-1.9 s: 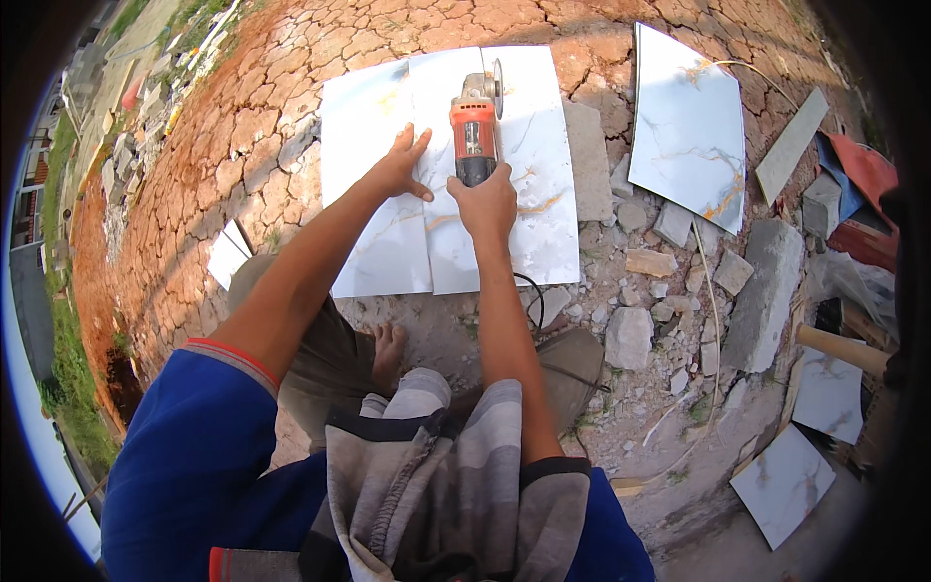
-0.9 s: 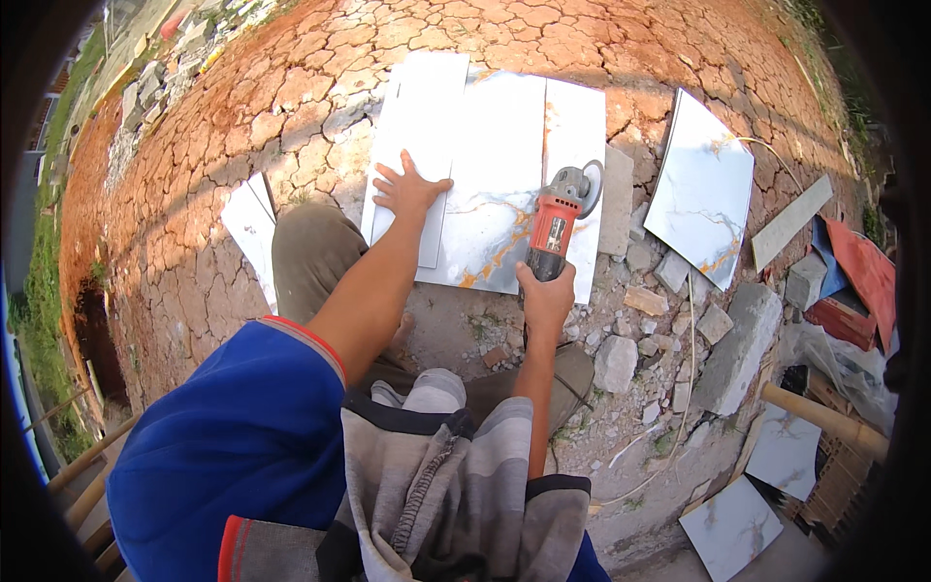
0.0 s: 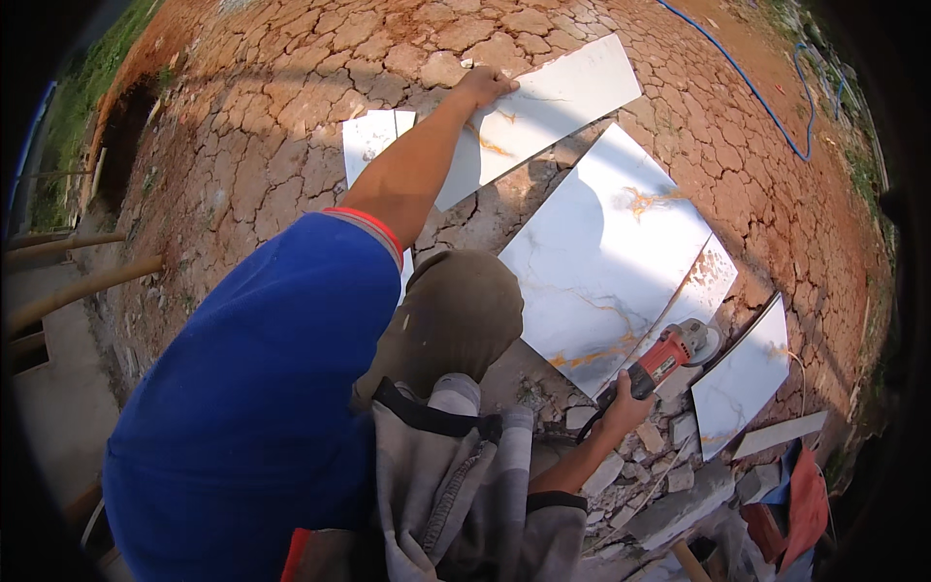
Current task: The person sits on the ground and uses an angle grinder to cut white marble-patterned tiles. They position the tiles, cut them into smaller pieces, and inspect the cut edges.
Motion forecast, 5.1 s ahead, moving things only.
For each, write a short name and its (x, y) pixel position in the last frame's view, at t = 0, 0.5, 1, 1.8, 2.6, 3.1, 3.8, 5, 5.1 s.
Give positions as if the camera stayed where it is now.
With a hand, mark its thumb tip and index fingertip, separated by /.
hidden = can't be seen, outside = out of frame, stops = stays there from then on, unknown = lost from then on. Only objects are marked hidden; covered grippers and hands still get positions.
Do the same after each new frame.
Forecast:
red angle grinder: (662, 359) (672, 307) (676, 259) (694, 234) (690, 238) (675, 257) (660, 281) (648, 297) (645, 301)
white marble-patterned tile strip: (535, 116) (364, 205) (357, 178) stops
left hand: (517, 89)/(505, 95) (326, 195)/(331, 205) (456, 184)/(431, 154) (549, 229)/(550, 166) (552, 226)/(552, 170) (564, 219)/(560, 179) (564, 210)/(553, 173) stops
right hand: (625, 373)/(639, 378) (632, 328)/(646, 337) (639, 280)/(662, 295) (658, 248)/(674, 263) (654, 253)/(668, 268) (640, 275)/(658, 290) (624, 303)/(641, 315) (611, 320)/(628, 332) (607, 323)/(624, 335)

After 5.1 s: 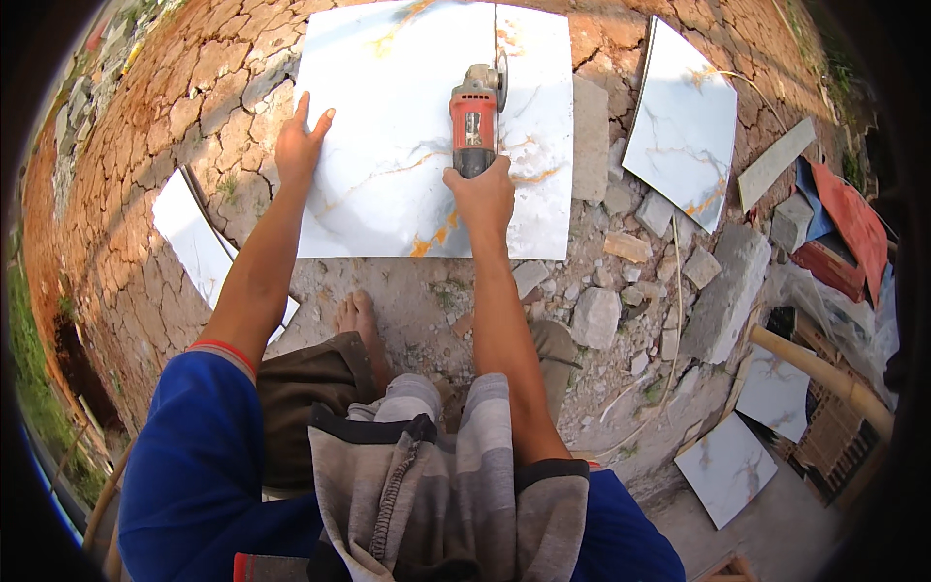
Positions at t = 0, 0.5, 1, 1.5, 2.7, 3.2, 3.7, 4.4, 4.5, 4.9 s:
red angle grinder: (474, 121) (475, 132) (474, 150) (474, 174) (475, 194) (475, 205) (474, 219) (475, 230) (476, 231) (474, 242)
right hand: (449, 173)/(488, 170) (451, 185)/(488, 180) (450, 204)/(487, 196) (450, 228)/(486, 218) (450, 249)/(489, 236) (450, 260)/(489, 246) (452, 272)/(491, 257) (452, 286)/(490, 271) stops

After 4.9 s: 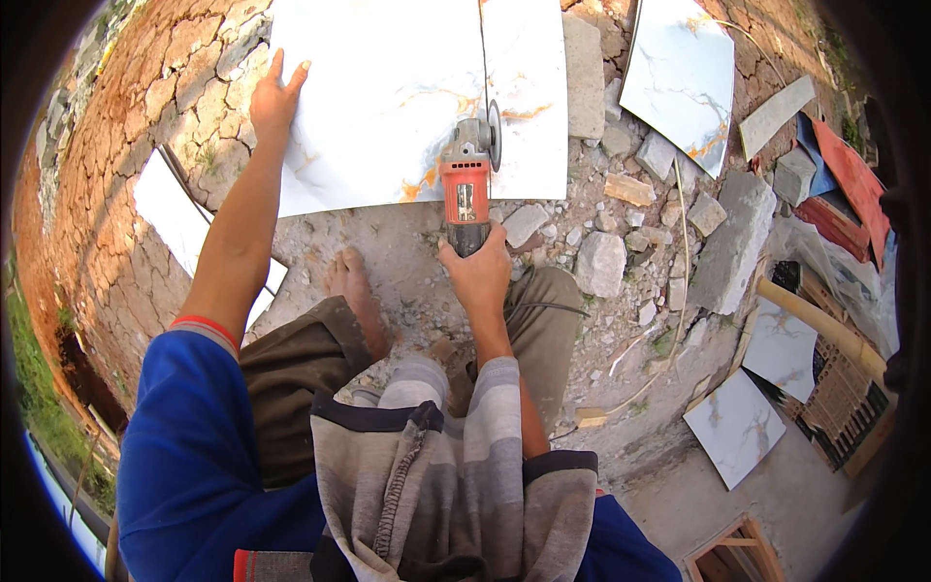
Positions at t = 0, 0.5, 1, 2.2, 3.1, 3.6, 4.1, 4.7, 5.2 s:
red angle grinder: (467, 186) (466, 187) (466, 187) (467, 211) (468, 224) (471, 231) (444, 96) outside (424, 23)
large white marble-patterned tile: (383, 81) (383, 81) (383, 81) (383, 81) (383, 81) (383, 81) (351, 88) stops
right hand: (446, 241)/(488, 221) (444, 244)/(486, 223) (445, 247)/(486, 224) (447, 268)/(486, 248) (445, 278)/(484, 258) (448, 284)/(487, 263) (421, 154)/(462, 142) (402, 43)/(445, 37) (397, 74)/(438, 73)

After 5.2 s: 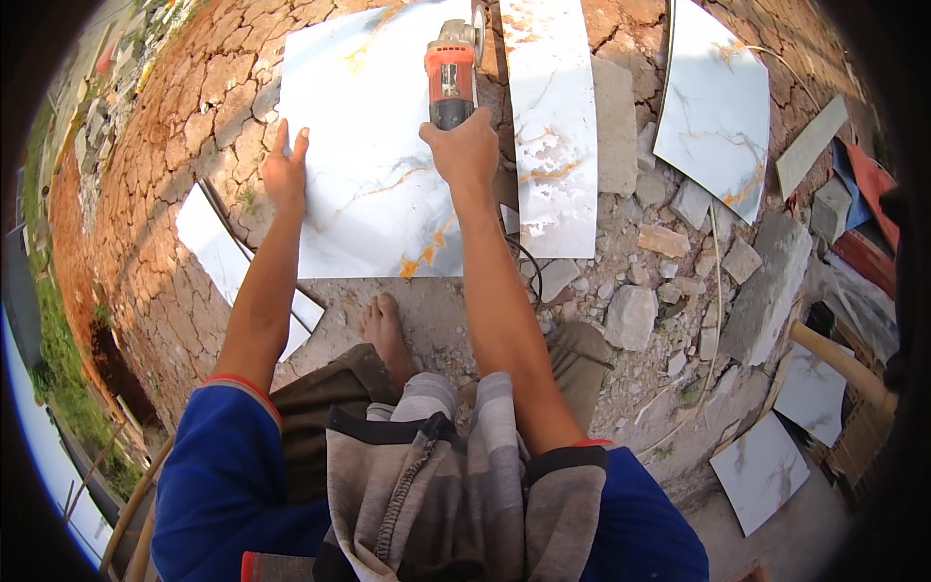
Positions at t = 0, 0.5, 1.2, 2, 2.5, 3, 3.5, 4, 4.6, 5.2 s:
red angle grinder: (451, 74) (457, 116) (461, 180) (465, 228) (465, 255) (468, 282) (470, 290) (470, 295) (536, 335) outside
left hand: (308, 131)/(286, 128) (308, 130)/(286, 127) (307, 131)/(285, 127) (306, 129)/(284, 125) (306, 129)/(284, 125) (307, 127)/(283, 122) (308, 128)/(282, 123) (308, 128)/(283, 124) (336, 134)/(316, 127) (584, 411)/(579, 358)
right hand: (426, 129)/(468, 126) (430, 168)/(469, 163) (432, 230)/(470, 222) (438, 279)/(475, 261) (441, 306)/(476, 286) (445, 331)/(479, 310) (447, 339)/(483, 316) (446, 342)/(480, 321) (485, 332)/(524, 312) (550, 432)/(588, 412)

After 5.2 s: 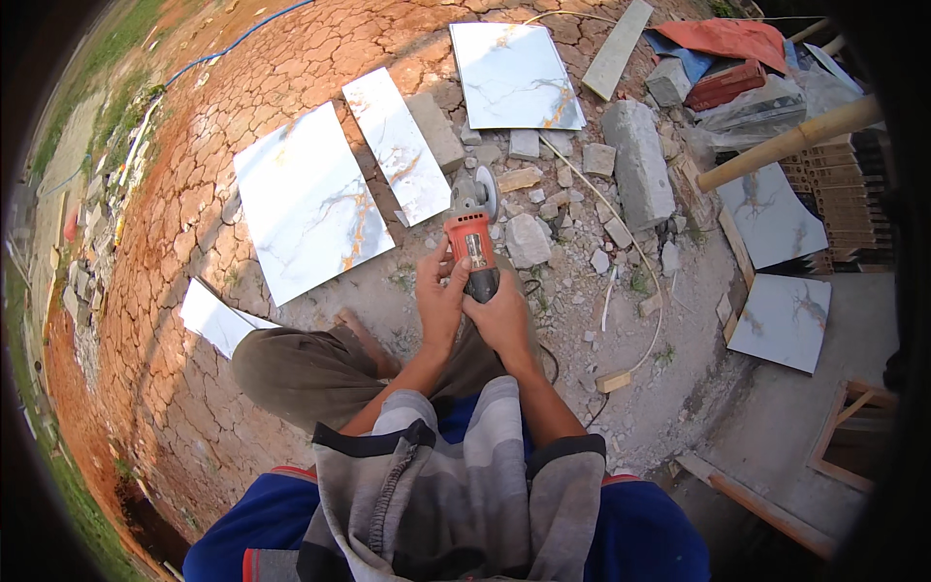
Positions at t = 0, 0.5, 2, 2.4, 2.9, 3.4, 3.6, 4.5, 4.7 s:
red angle grinder: (471, 237) (613, 328) (613, 306) (617, 304) (602, 300) stops
white marble-patterned tile strip: (397, 144) (397, 144) (397, 144) (397, 144) (397, 144) (397, 144) (394, 142) (239, 275) (231, 333)
left hand: (470, 262)/(449, 235) (446, 286)/(446, 262) (370, 259)/(357, 230) (402, 261)/(390, 232) (440, 274)/(424, 235) (398, 290)/(389, 253) (391, 288)/(382, 256) (352, 234)/(339, 206) (319, 238)/(311, 214)
right hand: (462, 294)/(491, 278) (599, 331)/(594, 331) (582, 338)/(612, 315) (582, 328)/(618, 305) (520, 232)/(532, 220) (434, 176)/(463, 161) (437, 181)/(462, 176) (294, 258)/(303, 253) (266, 329)/(279, 322)

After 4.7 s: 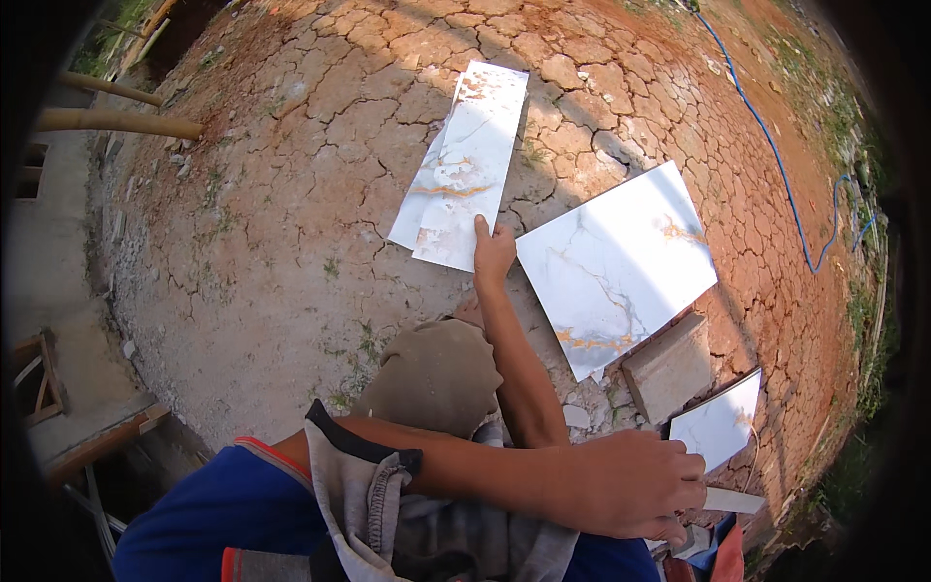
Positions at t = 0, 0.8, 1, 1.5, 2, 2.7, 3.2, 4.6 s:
large white marble-patterned tile: (621, 265) (621, 265) (621, 265) (612, 257) (612, 265) (717, 277) hidden hidden
white marble-patterned tile strip: (470, 164) (460, 162) (477, 143) stops
left hand: (664, 539)/(681, 504) (639, 564)/(658, 531) (624, 559)/(645, 526) (605, 541)/(632, 514) (711, 485)/(711, 469) (655, 338)/(649, 295) unknown
right hand: (478, 216)/(486, 229) (458, 241)/(456, 251) (565, 319)/(570, 330) (597, 349)/(586, 354) (602, 353)/(592, 349) (732, 330)/(727, 346) unknown

